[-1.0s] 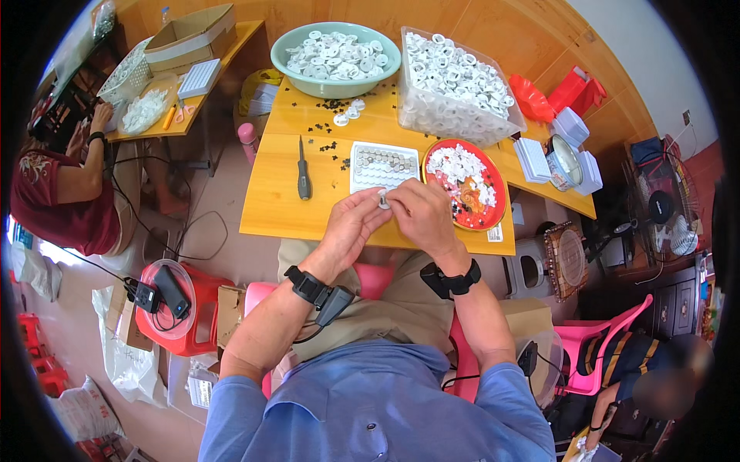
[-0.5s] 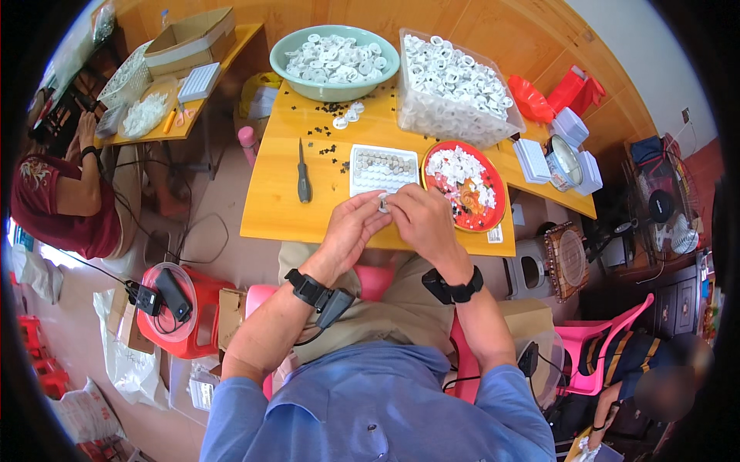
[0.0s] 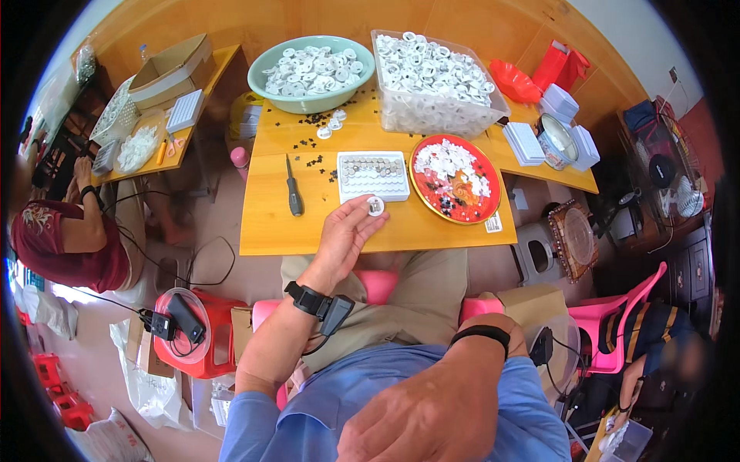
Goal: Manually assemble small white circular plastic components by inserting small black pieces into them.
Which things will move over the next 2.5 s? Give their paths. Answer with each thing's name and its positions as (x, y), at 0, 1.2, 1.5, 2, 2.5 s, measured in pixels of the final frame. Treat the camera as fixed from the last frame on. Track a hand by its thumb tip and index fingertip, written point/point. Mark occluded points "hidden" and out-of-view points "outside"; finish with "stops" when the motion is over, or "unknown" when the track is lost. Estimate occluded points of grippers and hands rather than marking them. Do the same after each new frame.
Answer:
right hand: (428, 450)/(358, 422) outside (452, 406)/(431, 405) (382, 173)/(379, 170) (389, 197)/(389, 197)

